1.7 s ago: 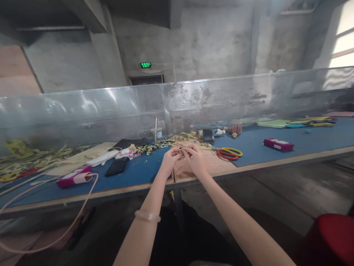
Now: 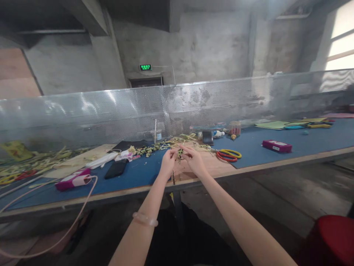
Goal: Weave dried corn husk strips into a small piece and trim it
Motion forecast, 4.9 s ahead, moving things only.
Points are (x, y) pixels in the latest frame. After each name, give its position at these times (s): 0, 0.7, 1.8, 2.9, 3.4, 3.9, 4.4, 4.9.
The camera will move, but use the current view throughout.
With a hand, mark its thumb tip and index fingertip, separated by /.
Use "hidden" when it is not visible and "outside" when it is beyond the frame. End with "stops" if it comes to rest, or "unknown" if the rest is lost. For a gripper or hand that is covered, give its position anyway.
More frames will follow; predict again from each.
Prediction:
right hand: (183, 155)/(178, 146) (182, 158)/(177, 148) (183, 159)/(178, 143) (182, 159)/(177, 142) (180, 160)/(178, 145) (182, 152)/(179, 142) (177, 150)/(177, 152) (179, 148)/(181, 150)

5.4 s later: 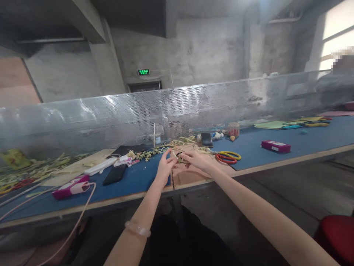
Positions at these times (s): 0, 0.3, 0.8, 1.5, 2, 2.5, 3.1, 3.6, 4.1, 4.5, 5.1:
left hand: (178, 158)/(172, 149) (177, 159)/(174, 157) (178, 160)/(176, 159) (179, 160)/(177, 162) (179, 160)/(177, 163) (182, 163)/(180, 163) (183, 163)/(181, 163) (183, 164)/(182, 163) (181, 161)/(181, 158) (181, 162)/(181, 158) (182, 163)/(181, 161)
right hand: (181, 155)/(178, 159) (177, 164)/(174, 158) (180, 162)/(176, 160) (179, 163)/(178, 160) (180, 162)/(181, 161) (182, 160)/(181, 161) (180, 162)/(181, 161) (183, 158)/(183, 160) (182, 162)/(180, 156) (182, 164)/(182, 153) (182, 161)/(180, 155)

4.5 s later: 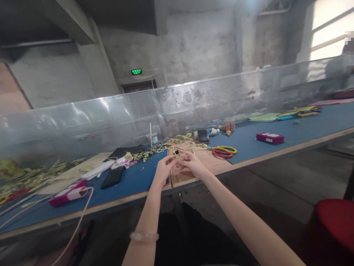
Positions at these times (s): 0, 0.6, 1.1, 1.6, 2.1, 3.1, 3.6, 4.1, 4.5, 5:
right hand: (179, 163)/(179, 152) (178, 159)/(177, 154) (180, 158)/(180, 158) (181, 157)/(181, 157) (171, 151)/(176, 155) (169, 153)/(171, 154) (184, 154)/(185, 162) (183, 161)/(185, 165) (183, 160)/(186, 165) (183, 163)/(179, 161)

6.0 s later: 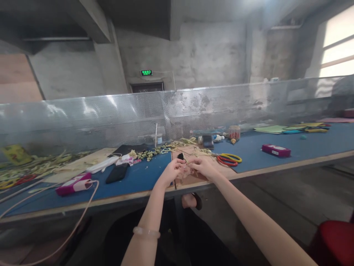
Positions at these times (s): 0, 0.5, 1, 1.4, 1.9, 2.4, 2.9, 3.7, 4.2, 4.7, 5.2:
right hand: (189, 166)/(187, 166) (189, 165)/(185, 163) (189, 165)/(190, 166) (188, 167)/(188, 167) (187, 171)/(186, 171) (187, 168)/(188, 170) (187, 169)/(189, 169) (188, 170)/(182, 167) (189, 166)/(185, 155) (186, 168)/(188, 168) (189, 166)/(188, 163)

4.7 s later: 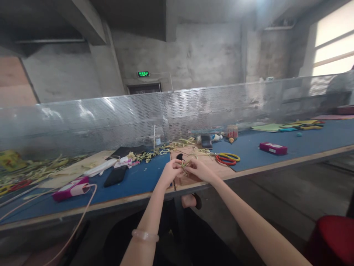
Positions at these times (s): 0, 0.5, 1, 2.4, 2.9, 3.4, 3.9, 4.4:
right hand: (185, 168)/(187, 169) (188, 167)/(187, 164) (187, 169)/(184, 161) (185, 169)/(189, 170) (189, 163)/(190, 165) (190, 163)/(190, 163) (189, 166)/(189, 163) (188, 166)/(189, 165)

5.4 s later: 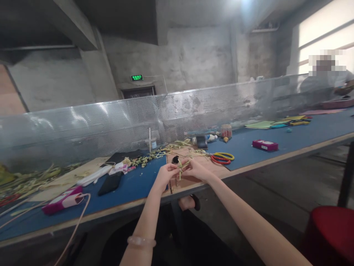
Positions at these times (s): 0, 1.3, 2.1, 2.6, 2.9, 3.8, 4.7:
right hand: (182, 175)/(182, 166) (181, 166)/(184, 168) stops

